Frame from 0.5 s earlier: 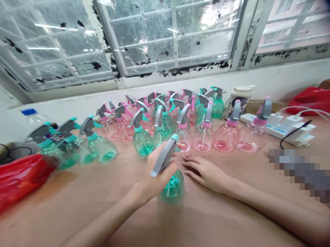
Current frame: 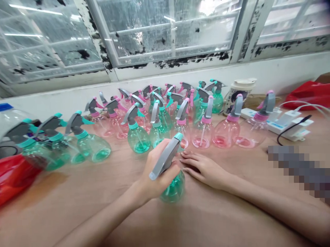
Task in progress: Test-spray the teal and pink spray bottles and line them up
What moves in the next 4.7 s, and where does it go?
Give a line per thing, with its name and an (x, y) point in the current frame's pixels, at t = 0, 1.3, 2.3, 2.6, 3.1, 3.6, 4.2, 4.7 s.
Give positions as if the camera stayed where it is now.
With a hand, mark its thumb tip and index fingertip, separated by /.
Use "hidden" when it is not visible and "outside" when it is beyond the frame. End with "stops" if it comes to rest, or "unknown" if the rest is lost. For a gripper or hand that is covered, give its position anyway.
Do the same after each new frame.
left hand: (177, 161)/(183, 150) (173, 162)/(176, 158) (175, 161)/(178, 156) (174, 160)/(177, 157) (175, 160)/(177, 155) (174, 160)/(176, 154) (173, 161)/(173, 159) (173, 160)/(175, 158)

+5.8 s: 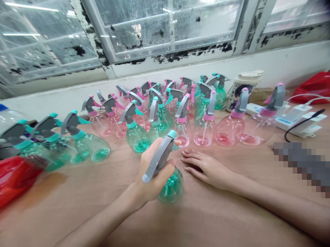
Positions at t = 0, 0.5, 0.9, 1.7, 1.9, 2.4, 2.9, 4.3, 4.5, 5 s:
teal spray bottle with grey head: (168, 174) (169, 174) (169, 174) (170, 175) (170, 175) (170, 176) (167, 176) (115, 141) (116, 140) (115, 137)
teal spray bottle with grey head: (137, 131) (137, 131) (137, 131) (137, 131) (137, 131) (137, 131) (137, 131) (134, 136) (135, 136) (133, 150)
left hand: (172, 159)/(174, 158) (172, 159)/(176, 158) (174, 160)/(177, 156) (174, 157)/(178, 153) (176, 157)/(176, 146) (181, 165)/(174, 147) (177, 189)/(170, 162) (123, 144)/(108, 135) (123, 142)/(108, 133) (111, 170)/(102, 156)
right hand: (188, 169)/(180, 162) (188, 169)/(180, 162) (188, 169)/(180, 163) (188, 169)/(181, 161) (187, 169)/(180, 161) (186, 169)/(179, 161) (187, 169)/(179, 162) (128, 136)/(136, 119) (128, 137)/(137, 124) (126, 152)/(139, 140)

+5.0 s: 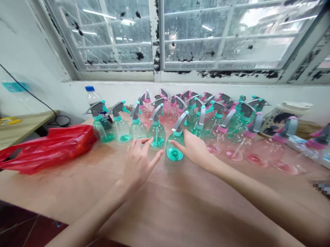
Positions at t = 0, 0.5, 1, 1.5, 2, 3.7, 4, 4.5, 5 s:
teal spray bottle with grey head: (176, 141) (200, 202) (224, 195) (231, 171) (233, 167) hidden (231, 167) stops
left hand: (162, 150)/(154, 138) (216, 183)/(205, 153) (218, 172)/(225, 158) (227, 160)/(230, 155) (228, 160)/(231, 157) unknown
right hand: (171, 141)/(180, 134) (185, 210)/(187, 182) (227, 184)/(221, 173) (228, 177)/(222, 167) (230, 178)/(222, 167) stops

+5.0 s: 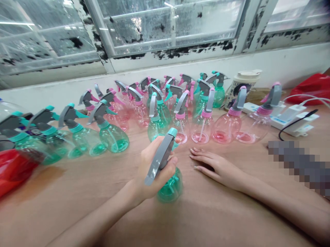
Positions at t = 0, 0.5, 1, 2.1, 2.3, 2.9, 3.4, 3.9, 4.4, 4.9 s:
teal spray bottle with grey head: (167, 173) (167, 173) (166, 174) (167, 174) (167, 174) (167, 174) (167, 175) (168, 174) (166, 174) (152, 170)
left hand: (174, 158)/(178, 147) (173, 163)/(176, 154) (176, 160)/(179, 149) (176, 161)/(183, 146) (176, 161)/(181, 150) (176, 161)/(183, 148) (175, 160)/(177, 156) (176, 161)/(181, 145) (180, 171)/(173, 148) (158, 178)/(152, 163)

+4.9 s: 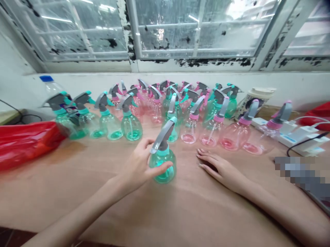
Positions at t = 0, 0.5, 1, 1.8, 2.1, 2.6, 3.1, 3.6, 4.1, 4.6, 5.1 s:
teal spray bottle with grey head: (163, 157) (149, 131) (152, 125) (151, 122) stops
teal spray bottle with grey head: (171, 117) (171, 117) (171, 117) (169, 127) (169, 134) (176, 172) (179, 160) (184, 151) stops
left hand: (170, 162)/(165, 149) (153, 131)/(144, 125) (156, 124)/(148, 116) (152, 127)/(145, 113) (157, 140)/(151, 125) (196, 156)/(193, 137) (188, 145)/(199, 132) (192, 141)/(202, 130) (190, 141)/(201, 132) (186, 140)/(191, 136) (189, 142)/(199, 133)
right hand: (202, 166)/(196, 157) (191, 149)/(187, 146) (168, 126)/(176, 114) (165, 127)/(174, 118) (163, 136)/(173, 126) (163, 177)/(175, 154) (203, 162)/(199, 159) (201, 160)/(196, 154) stops

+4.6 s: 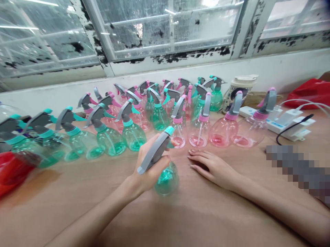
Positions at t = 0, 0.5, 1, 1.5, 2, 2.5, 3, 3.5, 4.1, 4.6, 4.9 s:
left hand: (169, 155)/(174, 148) (172, 157)/(182, 144) (172, 155)/(182, 136) (169, 155)/(171, 152) (171, 154)/(180, 136) (170, 153)/(177, 138) (170, 152)/(175, 143) (170, 152)/(176, 144) (171, 152)/(176, 143) (171, 152)/(175, 143) (171, 151)/(173, 147)

